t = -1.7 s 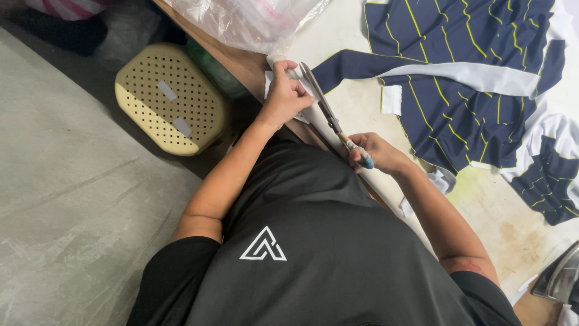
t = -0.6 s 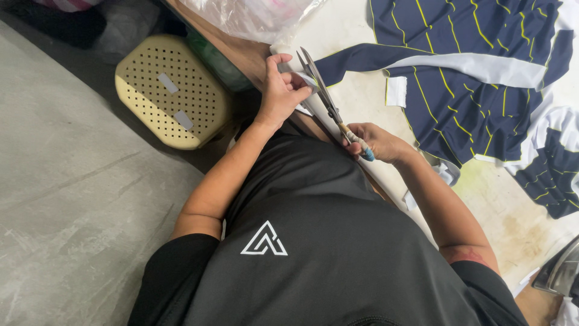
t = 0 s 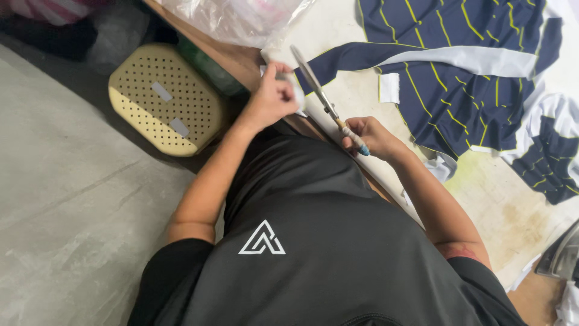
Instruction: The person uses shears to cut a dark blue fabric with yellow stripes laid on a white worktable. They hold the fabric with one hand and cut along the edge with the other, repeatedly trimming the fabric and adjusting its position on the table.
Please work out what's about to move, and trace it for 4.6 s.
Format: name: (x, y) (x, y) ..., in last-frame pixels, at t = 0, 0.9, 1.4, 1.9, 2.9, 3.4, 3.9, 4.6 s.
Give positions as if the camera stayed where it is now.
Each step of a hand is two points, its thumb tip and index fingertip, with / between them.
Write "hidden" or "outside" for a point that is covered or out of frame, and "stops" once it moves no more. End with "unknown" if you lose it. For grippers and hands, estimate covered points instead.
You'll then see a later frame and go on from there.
large metal shears: (329, 109) (393, 147) (393, 147) (378, 149) (511, 205) (506, 208) stops
large navy fabric with yellow stripes: (457, 56) (457, 56) (457, 56) (454, 58) (440, 48) (465, 19) (472, 88) (448, 61)
long navy and white fabric strip: (427, 55) (448, 87) outside hidden hidden hidden hidden hidden
left hand: (294, 102)/(285, 88) (370, 125)/(381, 113) (466, 25)/(511, 9) (424, 50)/(461, 2) (400, 162)/(410, 165) outside (411, 58)/(446, 35) (370, 90)/(384, 70)
right hand: (339, 147)/(345, 141) (412, 102)/(418, 75) (445, 121)/(460, 116) (382, 175)/(389, 160) (492, 184)/(509, 174) (531, 121)/(538, 116) (512, 120)/(525, 114) (412, 214)/(422, 202)

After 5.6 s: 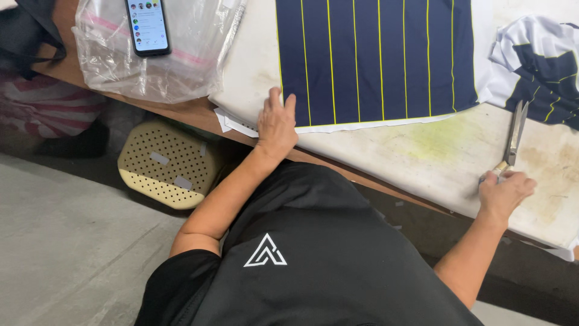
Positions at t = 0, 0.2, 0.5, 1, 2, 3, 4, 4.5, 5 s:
large metal shears: (510, 156) (506, 155) (502, 172) (373, 187) (297, 149) (296, 155) (296, 150) (294, 152) (302, 151)
large navy fabric with yellow stripes: (375, 54) (373, 50) (373, 50) (370, 85) (369, 94) (369, 96) (371, 93) (371, 93) (371, 86)
left hand: (290, 122)/(295, 94) (308, 134)/(314, 103) (297, 119)/(282, 103) (304, 120)/(301, 104) (304, 128)/(302, 108) stops
right hand: (487, 168)/(503, 170) (482, 170)/(500, 169) (482, 189)/(496, 194) (377, 215)/(368, 202) (316, 159)/(301, 163) (301, 158)/(294, 168) (306, 156)/(301, 166) (300, 161)/(303, 176) (308, 168)/(311, 180)

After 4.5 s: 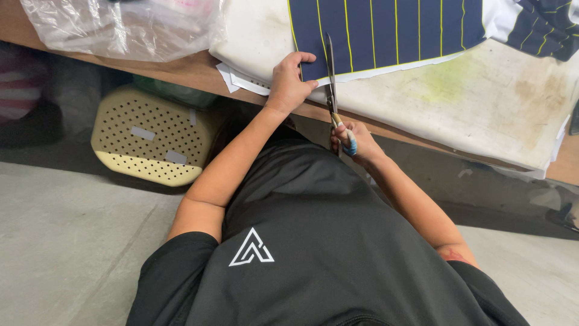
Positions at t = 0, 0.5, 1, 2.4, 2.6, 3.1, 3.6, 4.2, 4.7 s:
large metal shears: (332, 102) (335, 101) (333, 63) (335, 61) (334, 62) (332, 64) (331, 66) (336, 34) (334, 22)
large navy fabric with yellow stripes: (386, 32) (387, 24) (388, 14) (389, 9) (389, 8) (389, 8) (388, 4) outside outside
right hand: (327, 114)/(325, 130) (331, 121)/(331, 133) (333, 68)/(322, 98) (351, 64)/(324, 94) (350, 67)/(328, 95) (336, 68)/(326, 98) (333, 72)/(331, 98) (348, 31)/(330, 72) (348, 22)/(324, 62)

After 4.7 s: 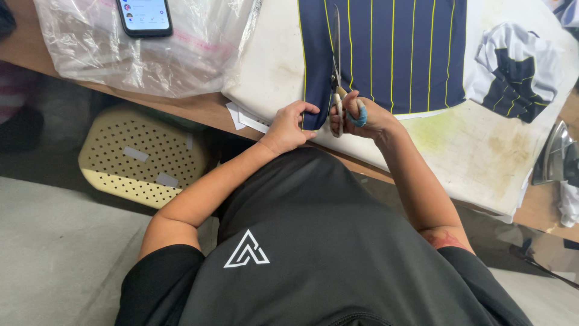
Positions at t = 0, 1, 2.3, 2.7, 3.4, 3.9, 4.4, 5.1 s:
large metal shears: (337, 80) (337, 75) (338, 78) (337, 79) (334, 82) (338, 87) (424, 117) (383, 141)
large navy fabric with yellow stripes: (385, 53) (385, 52) (386, 54) (386, 55) (386, 53) (385, 51) (388, 52) (395, 73)
left hand: (320, 133)/(320, 109) (316, 136)/(317, 112) (314, 136)/(315, 113) (314, 137)/(316, 114) (313, 138)/(314, 115) (304, 134)/(307, 113) (352, 138)/(366, 108) (302, 150)/(294, 137)
right hand: (351, 83)/(325, 111) (353, 76)/(324, 106) (364, 79)/(326, 111) (359, 79)/(331, 107) (339, 82)/(330, 108) (351, 111)/(341, 123) (406, 144)/(407, 145) (412, 170)/(373, 171)

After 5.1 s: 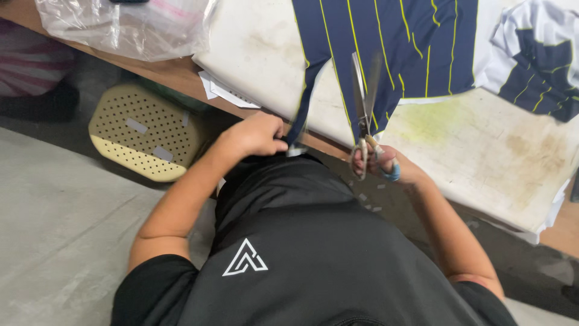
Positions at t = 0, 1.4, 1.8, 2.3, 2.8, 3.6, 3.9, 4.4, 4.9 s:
large metal shears: (365, 124) (347, 79) (349, 81) (349, 81) (350, 84) (352, 86) (356, 86) (445, 130) (378, 145)
large navy fabric with yellow stripes: (387, 53) (385, 43) (387, 41) (388, 41) (388, 41) (390, 43) (390, 44) (387, 54) (389, 61)
left hand: (284, 132)/(277, 118) (328, 109)/(325, 104) (329, 109)/(324, 103) (329, 109)/(325, 103) (331, 109)/(327, 104) (332, 111)/(329, 106) (330, 110)/(327, 105) (379, 127)/(394, 95) (318, 121)/(324, 110)
right hand: (390, 156)/(356, 160) (358, 94)/(345, 115) (351, 95)/(348, 117) (353, 96)/(349, 118) (352, 99)/(350, 120) (355, 103)/(358, 122) (359, 109)/(364, 124) (431, 166)/(425, 164) (409, 178)/(379, 178)

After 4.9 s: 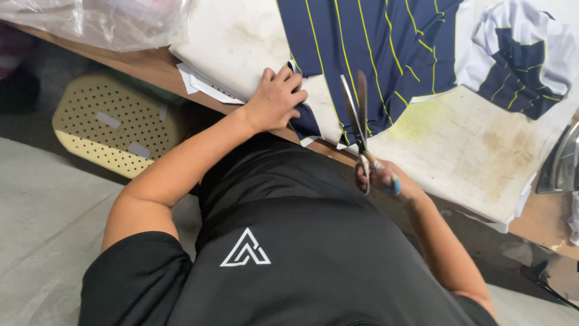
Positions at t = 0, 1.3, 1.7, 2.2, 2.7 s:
large metal shears: (360, 140) (335, 93) (333, 93) (333, 95) (333, 99)
left hand: (299, 115)/(305, 103) (316, 114)/(312, 111) stops
right hand: (390, 174)/(361, 172) (350, 110)/(336, 128) (346, 110)/(336, 127) (336, 113)/(336, 130) (336, 123)/(338, 133)

